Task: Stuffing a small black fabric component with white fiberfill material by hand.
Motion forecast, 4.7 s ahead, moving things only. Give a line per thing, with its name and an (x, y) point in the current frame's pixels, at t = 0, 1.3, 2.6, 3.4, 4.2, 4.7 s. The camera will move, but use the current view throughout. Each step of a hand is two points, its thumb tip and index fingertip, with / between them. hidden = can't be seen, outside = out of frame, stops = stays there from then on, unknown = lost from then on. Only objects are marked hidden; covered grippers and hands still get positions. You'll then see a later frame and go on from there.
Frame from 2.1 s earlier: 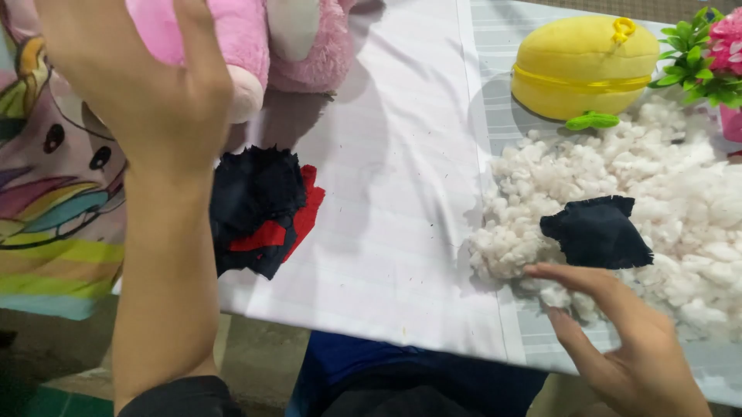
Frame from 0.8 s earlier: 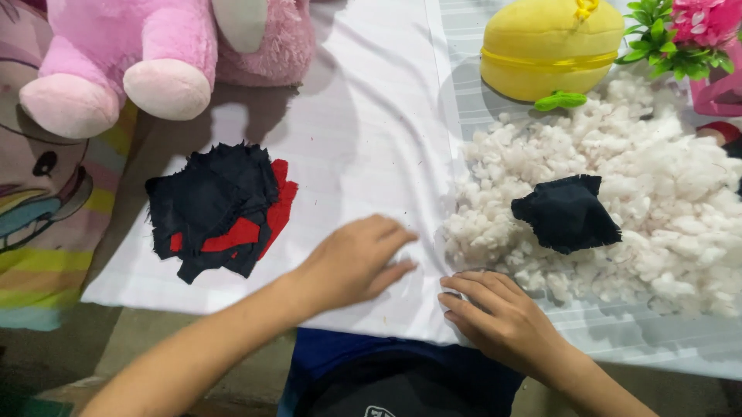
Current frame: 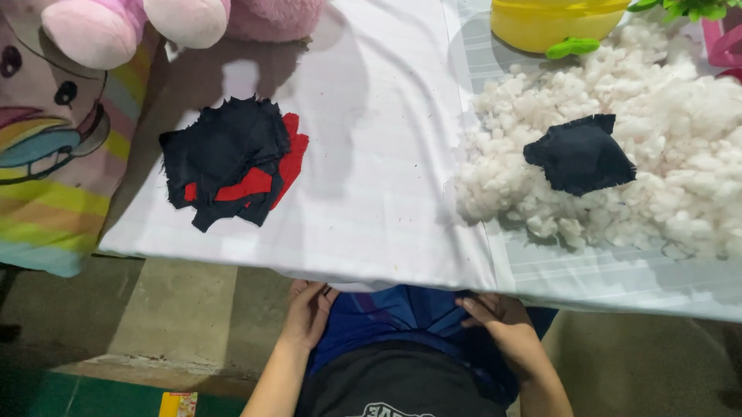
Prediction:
white table cloth: (336, 145) (336, 145) (357, 145) (358, 153) (359, 152) (372, 147)
left hand: (325, 279)/(319, 255) (418, 101)/(416, 81) outside outside (442, 5)/outside (442, 9)/outside
right hand: (466, 304)/(461, 289) (534, 238)/(533, 233) (457, 9)/(449, 16) (466, 3)/(456, 0) outside outside

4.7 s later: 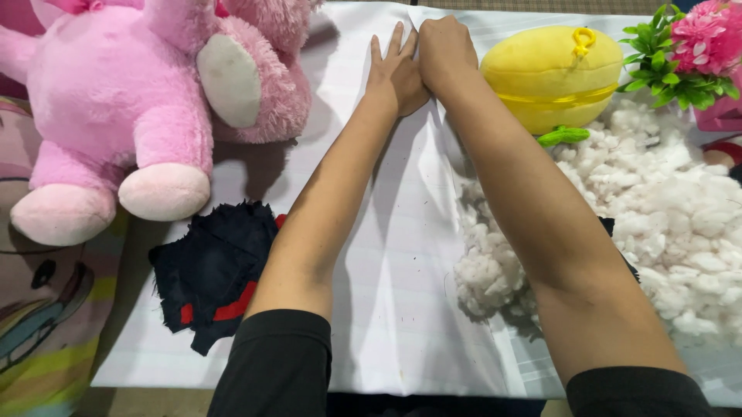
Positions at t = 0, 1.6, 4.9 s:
white table cloth: (365, 214) (354, 218) (367, 301)
left hand: (426, 79)/(430, 45) (437, 119)/(432, 114) unknown
right hand: (440, 53)/(430, 54) (429, 99)/(444, 81) (519, 341)/(520, 316)

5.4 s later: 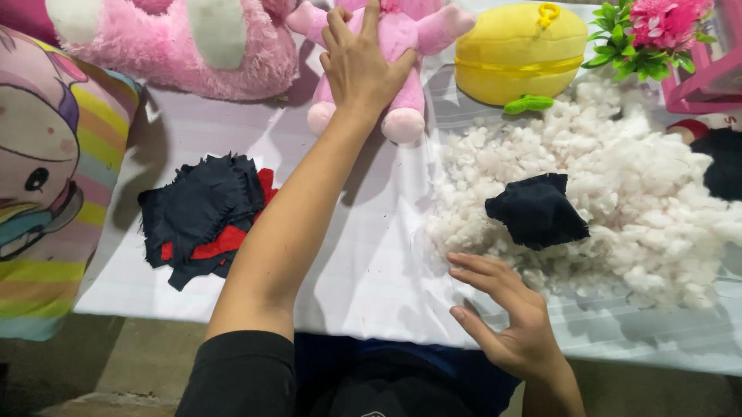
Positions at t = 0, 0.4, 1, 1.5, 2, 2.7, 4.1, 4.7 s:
small black fabric pouch: (538, 212) (538, 212) (538, 212) (538, 212) (538, 212) (532, 204) (442, 182) (450, 157)
left hand: (411, 51)/outside (413, 42)/outside (481, 118)/(481, 71) (515, 358)/(543, 323) (420, 292)/(433, 270) (461, 218)/(463, 212) (449, 180)/(459, 172) (455, 143)/(459, 133)
right hand: (450, 308)/(451, 275) (458, 306)/(458, 287) (496, 312)/(490, 276) (467, 382)/(463, 288) (558, 345)/(543, 307) (548, 219)/(547, 219) (486, 211)/(505, 171) (486, 156)/(486, 146)

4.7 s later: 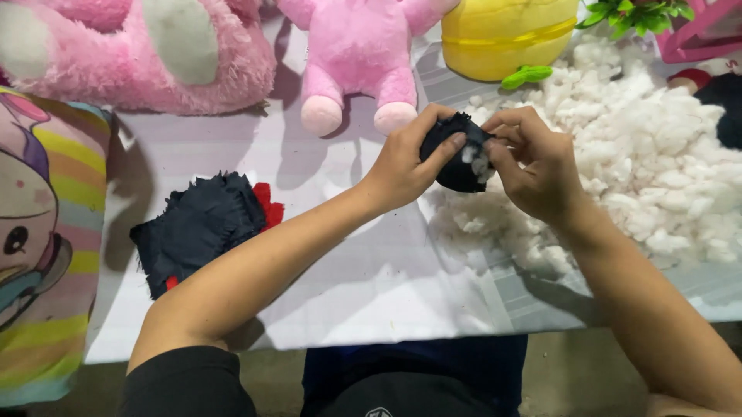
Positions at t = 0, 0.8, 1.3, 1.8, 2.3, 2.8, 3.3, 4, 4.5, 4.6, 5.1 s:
small black fabric pouch: (459, 153) (458, 154) (452, 156) (466, 174) (468, 179) (466, 175) (468, 166) (462, 155) (462, 148) (455, 148) (457, 154)
left hand: (460, 134)/(462, 122) (440, 125)/(460, 117) (462, 158)/(443, 140) (478, 173)/(473, 153) (480, 177)/(473, 159) (471, 173)/(470, 156) (462, 157)/(461, 145) (481, 172)/(491, 135) (464, 163)/(476, 125) (462, 158)/(472, 125) (467, 160)/(475, 130)
right hand: (491, 142)/(490, 131) (500, 143)/(491, 142) (489, 150)/(492, 142) (484, 157)/(480, 140) (478, 160)/(482, 145) (485, 151)/(483, 141) (503, 137)/(500, 126) (490, 152)/(496, 128) (504, 142)/(507, 136) (514, 136)/(509, 140) (493, 145)/(489, 144)

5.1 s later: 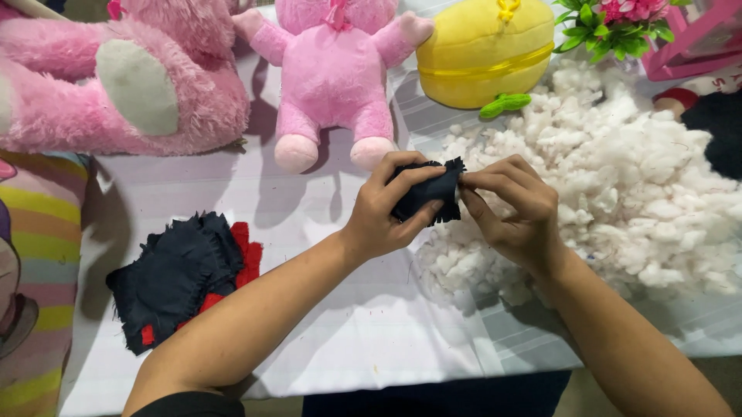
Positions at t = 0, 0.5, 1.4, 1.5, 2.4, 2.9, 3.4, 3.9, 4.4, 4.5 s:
small black fabric pouch: (429, 192) (432, 196) (435, 195) (435, 195) (436, 198) (433, 211) (436, 202) (434, 205) (430, 197) (428, 200)
left hand: (439, 199)/(444, 169) (443, 202)/(449, 171) (440, 196)/(447, 174) (440, 197)/(446, 174) (440, 199)/(445, 176) (452, 214)/(453, 188) (449, 206)/(454, 184) (442, 201)/(442, 194) stops
right hand: (465, 182)/(460, 182) (456, 190)/(457, 188) (468, 182)/(460, 175) (471, 180)/(461, 174) (496, 178)/(477, 184) (449, 201)/(449, 194) (492, 173)/(492, 176) (500, 161)/(493, 158) (468, 190)/(457, 192) (466, 189)/(456, 189)

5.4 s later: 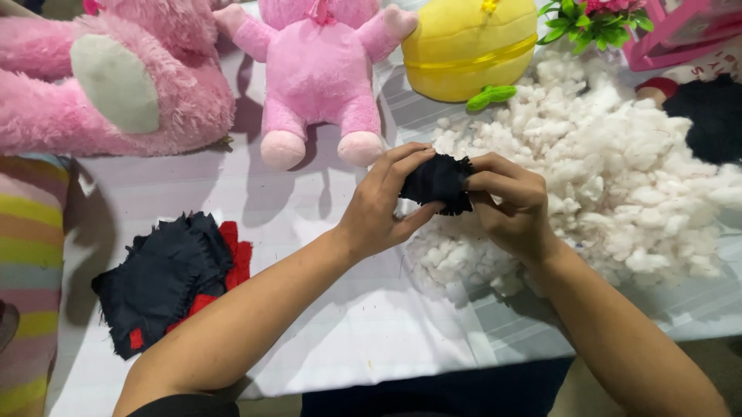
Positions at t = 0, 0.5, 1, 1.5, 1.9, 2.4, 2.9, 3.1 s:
left hand: (441, 199)/(434, 152) (434, 200)/(443, 171) (435, 196)/(438, 164) (429, 191)/(426, 160) (433, 199)/(433, 168) (440, 207)/(443, 174) stops
right hand: (468, 178)/(456, 189) (448, 186)/(454, 190) (497, 160)/(505, 167) (504, 163)/(477, 177) (450, 186)/(451, 188) (443, 191)/(453, 194) (481, 165)/(481, 169) (481, 158)/(483, 152)

